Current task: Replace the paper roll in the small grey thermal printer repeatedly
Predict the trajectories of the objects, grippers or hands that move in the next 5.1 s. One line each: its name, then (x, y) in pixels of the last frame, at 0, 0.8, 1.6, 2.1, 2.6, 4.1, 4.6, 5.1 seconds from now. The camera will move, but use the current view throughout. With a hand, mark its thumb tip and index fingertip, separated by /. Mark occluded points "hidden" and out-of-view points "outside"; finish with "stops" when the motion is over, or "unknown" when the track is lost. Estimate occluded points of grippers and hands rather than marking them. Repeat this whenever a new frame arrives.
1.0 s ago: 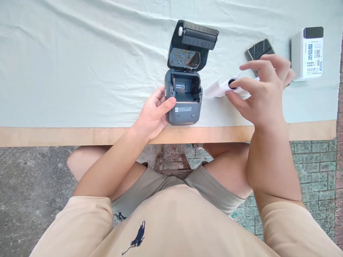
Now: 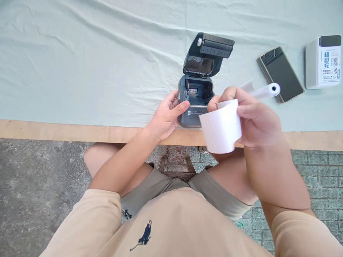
paper roll with wide black core: (226, 123) (202, 96) (197, 97) (198, 116) (198, 117) (201, 100) (249, 102) (225, 112)
left hand: (195, 97)/(189, 92) (194, 103)/(189, 92) (197, 111)/(186, 93) (195, 108)/(187, 93) (181, 88)/(188, 94) (194, 103)/(188, 94) (190, 94)/(186, 95) (192, 94)/(188, 93)
right hand: (231, 106)/(218, 109) (199, 100)/(195, 91) (224, 68)/(228, 39) (193, 96)/(196, 75) (205, 95)/(195, 73) (204, 99)/(192, 92) (232, 112)/(239, 97) (270, 92)/(286, 85)

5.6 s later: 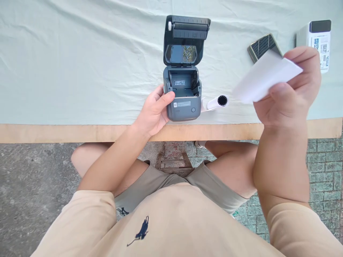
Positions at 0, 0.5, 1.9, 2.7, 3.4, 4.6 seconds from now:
paper roll with narrow core: (271, 75) (190, 86) (186, 112) (184, 114) (183, 88) (238, 78)
left hand: (179, 87)/(176, 87) (183, 92)/(178, 85) (179, 93)/(179, 88) (171, 83)/(173, 90) (174, 84)/(177, 85) (183, 88)/(177, 90)
right hand: (265, 89)/(263, 66) (191, 90)/(182, 85) (186, 96)/(183, 77) (193, 112)/(175, 77) (194, 92)/(189, 86) (236, 90)/(249, 70)

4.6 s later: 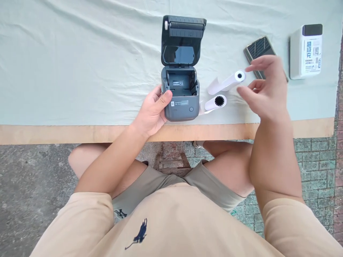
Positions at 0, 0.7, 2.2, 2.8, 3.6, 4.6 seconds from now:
small grey thermal printer: (181, 90) (181, 90) (182, 94) (185, 93) (185, 96) (183, 93)
paper roll with wide black core: (215, 103) (216, 102) (184, 91) (184, 98) (186, 110) (184, 91)
left hand: (181, 89)/(176, 90) (176, 84)/(177, 88) (183, 98)/(175, 86) (185, 102)/(176, 90) (170, 83)/(174, 89) (167, 79)/(174, 90)
right hand: (234, 91)/(246, 71) (206, 109)/(218, 111) (183, 94)/(181, 83) (215, 51)/(206, 32) (184, 88)/(183, 68) (190, 92)/(183, 87)

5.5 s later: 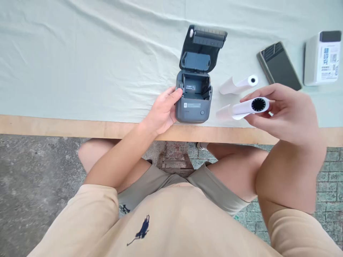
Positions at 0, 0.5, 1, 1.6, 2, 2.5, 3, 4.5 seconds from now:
paper roll with wide black core: (252, 107) (234, 112) stops
paper roll with narrow core: (246, 84) (246, 84) (278, 110) (199, 94) (193, 90) (195, 93) (195, 111) (192, 94)
left hand: (188, 86)/(188, 93) (189, 88)/(186, 92) (185, 84)/(187, 93) (190, 89)/(189, 89) (197, 105)/(185, 91) (197, 114)/(186, 93) (190, 112)/(187, 90) (173, 87)/(181, 91)
right hand: (242, 116)/(244, 106) (242, 100)/(248, 82) (255, 111)/(244, 101) (198, 92)/(194, 89) (194, 101)/(200, 109) (219, 47)/(217, 53) (193, 93)/(189, 79) unknown

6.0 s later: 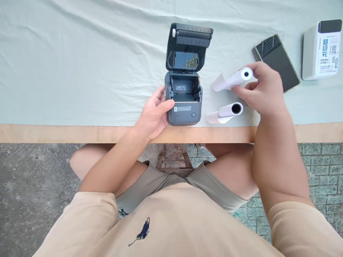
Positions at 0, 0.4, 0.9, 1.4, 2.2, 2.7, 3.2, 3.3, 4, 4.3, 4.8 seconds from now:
paper roll with wide black core: (230, 110) (233, 109) (196, 89) (186, 95) (188, 97) (188, 117) (188, 115) (186, 118) (190, 99) (187, 96) (197, 96)
left hand: (182, 99)/(176, 89) (180, 97)/(176, 88) (182, 97)/(175, 87) (179, 102)/(175, 87) (184, 113)/(177, 88) (181, 99)/(177, 90) (176, 88)/(179, 95) (175, 88)/(177, 93) (171, 87)/(176, 94) (173, 92)/(179, 93) (185, 106)/(184, 93)
right hand: (216, 90)/(224, 76) (226, 119)/(227, 107) (196, 102)/(185, 87) (188, 93)/(183, 93) (220, 72)/(213, 38) (187, 96)/(186, 74) (190, 101)/(189, 69) (188, 114)/(190, 68) (211, 57)/(219, 79) (196, 90)/(191, 93) (203, 103)/(192, 99)

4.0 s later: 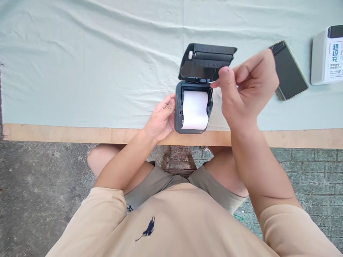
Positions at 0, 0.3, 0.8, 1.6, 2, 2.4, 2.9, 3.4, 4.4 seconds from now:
paper roll with wide black core: (196, 104) (192, 101) (203, 101) (242, 111) (242, 111) hidden hidden hidden hidden
paper roll with narrow core: (246, 84) (246, 84) (246, 84) (246, 84) (244, 83) (234, 125) (199, 97) (197, 102) (196, 122)
left hand: (179, 93)/(182, 98) (180, 99)/(185, 98) (191, 112)/(190, 97) (189, 104)/(186, 99) (192, 104)/(188, 99) (190, 104)/(187, 98) (193, 110)/(187, 95) (195, 108)/(188, 94) (192, 119)/(186, 97)
right hand: (216, 67)/(224, 86) (202, 96)/(197, 98) (208, 107)/(198, 104) (246, 112)/(250, 100) (234, 89)/(240, 79) (218, 125)/(214, 104) (200, 98)/(192, 93) (196, 102)/(195, 98) (197, 101)/(191, 85)

